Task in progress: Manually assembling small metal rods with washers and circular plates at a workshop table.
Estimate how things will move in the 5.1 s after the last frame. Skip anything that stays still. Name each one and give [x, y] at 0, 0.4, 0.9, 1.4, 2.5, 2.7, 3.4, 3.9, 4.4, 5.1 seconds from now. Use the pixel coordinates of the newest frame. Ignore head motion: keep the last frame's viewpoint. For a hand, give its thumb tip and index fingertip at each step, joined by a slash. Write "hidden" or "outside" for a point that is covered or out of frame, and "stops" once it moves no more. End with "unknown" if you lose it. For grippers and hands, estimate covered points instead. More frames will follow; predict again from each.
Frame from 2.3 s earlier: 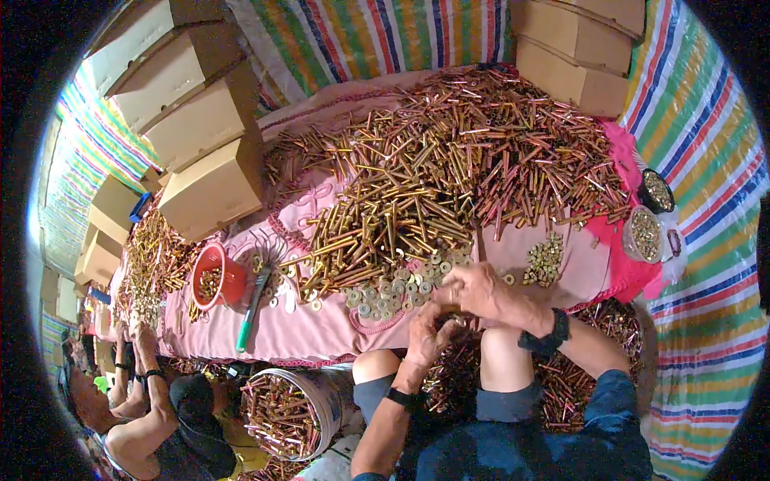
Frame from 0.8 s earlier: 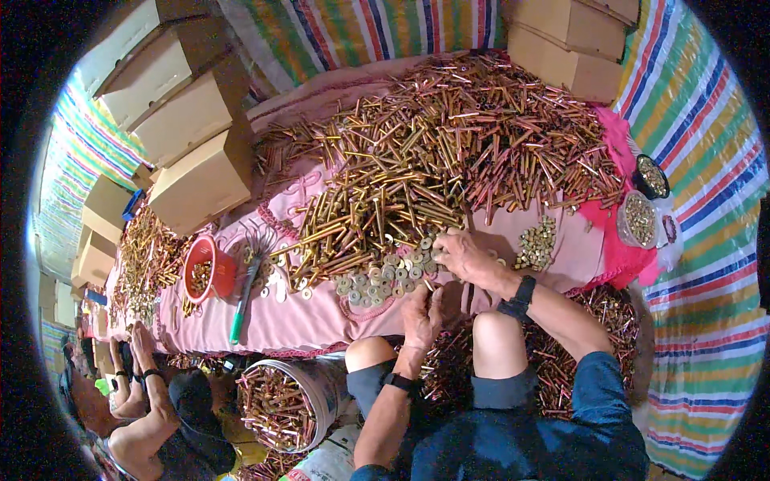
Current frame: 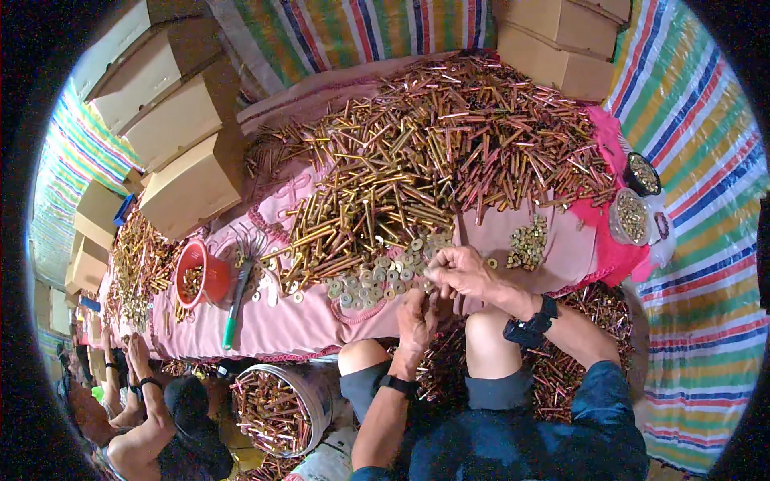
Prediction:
brass-coloured threaded bolt: [427, 292] [423, 293] [429, 287] [425, 296] [429, 293] [429, 293] [430, 297] [433, 299] [442, 284] [452, 276]
left hand: [435, 294]/[424, 304] [432, 297]/[425, 281] [435, 299]/[434, 284] [437, 299]/[422, 274] [436, 292]/[428, 299] [432, 293]/[427, 296] [434, 303]/[433, 296] [434, 304]/[433, 293] [442, 295]/[440, 285] [451, 295]/[446, 273]
right hand: [431, 272]/[435, 272] [481, 219]/[476, 212] [437, 265]/[434, 239] [430, 293]/[418, 274] [470, 266]/[462, 257] [450, 276]/[440, 266] [430, 292]/[429, 277] [428, 291]/[431, 279] [436, 285]/[434, 273] [455, 275]/[453, 267]

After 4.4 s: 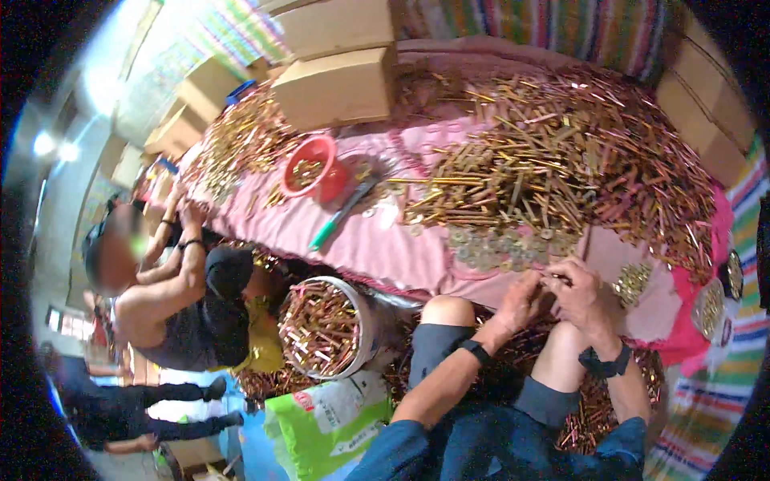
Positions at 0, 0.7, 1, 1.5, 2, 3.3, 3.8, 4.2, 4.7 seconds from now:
left hand: [542, 291]/[546, 281] [547, 294]/[553, 273] [546, 290]/[544, 278] [539, 278]/[529, 295] [535, 276]/[531, 289] [541, 288]/[540, 278] [542, 289]/[543, 278] [539, 290]/[541, 279] [541, 286]/[534, 286]
right hand: [550, 278]/[553, 267] [561, 278]/[563, 270] [548, 278]/[554, 275] [569, 254]/[574, 254] [574, 245]/[578, 240] [594, 252]/[596, 240] [558, 275]/[559, 264] [555, 272]/[561, 256] [612, 279]/[612, 274]

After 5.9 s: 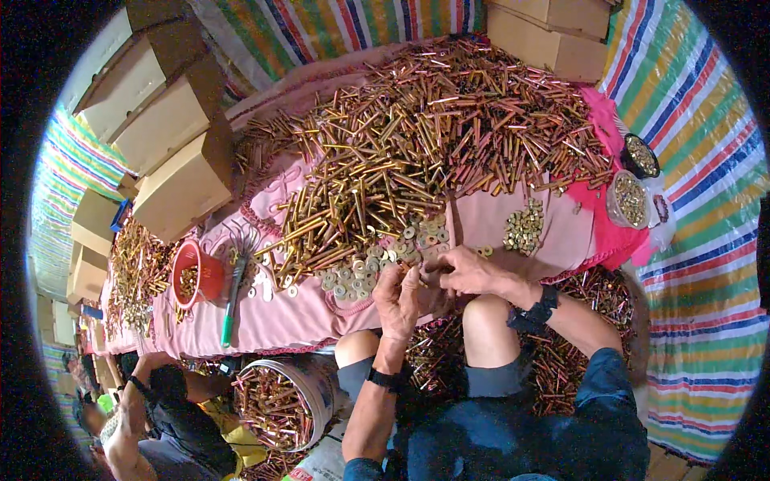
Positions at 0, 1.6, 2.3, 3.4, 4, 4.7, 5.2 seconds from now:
left hand: [411, 271]/[415, 268] [406, 271]/[414, 267] [411, 271]/[416, 269] [414, 268]/[423, 265] [426, 271]/[428, 266] [440, 283]/[439, 275] [430, 278]/[427, 276]
right hand: [441, 283]/[431, 275] [438, 267]/[434, 265] [438, 279]/[439, 272] [450, 278]/[441, 277] [457, 281]/[440, 274] [492, 187]/[488, 175] [495, 242]/[494, 237]

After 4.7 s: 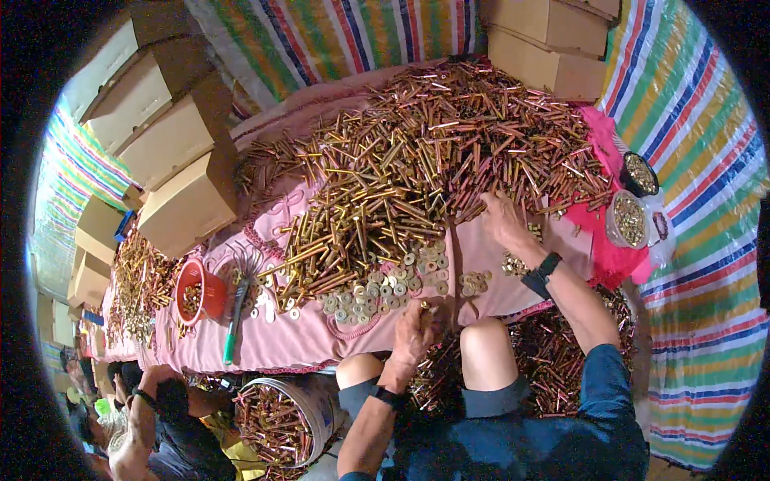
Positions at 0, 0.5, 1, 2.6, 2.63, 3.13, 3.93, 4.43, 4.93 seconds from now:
brass-coloured threaded bolt: [425, 308] [415, 304] [415, 304] [425, 306] [424, 307] [426, 305] [424, 312] [438, 317] [463, 332]
small hex nut: hidden hidden [506, 268] [420, 301] [419, 302] [419, 302] hidden hidden [481, 331]
right hand: [488, 213]/[483, 200] [490, 268]/[489, 263] [510, 277]/[509, 269] [428, 304]/[420, 299] [427, 304]/[421, 299] [423, 310]/[418, 294] [419, 318]/[427, 300] [428, 280]/[433, 277] [394, 269]/[393, 257]

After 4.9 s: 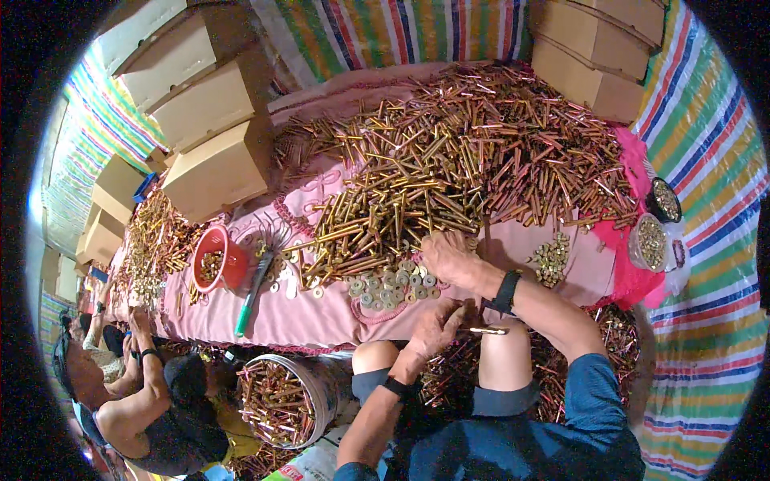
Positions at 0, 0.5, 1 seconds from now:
brass-coloured threaded bolt: hidden [430, 259] [445, 297]
left hand: [463, 314]/[465, 305] [455, 304]/[448, 300] [448, 304]/[447, 291]
right hand: [427, 259]/[428, 246] [441, 272]/[455, 271] [458, 272]/[459, 268]

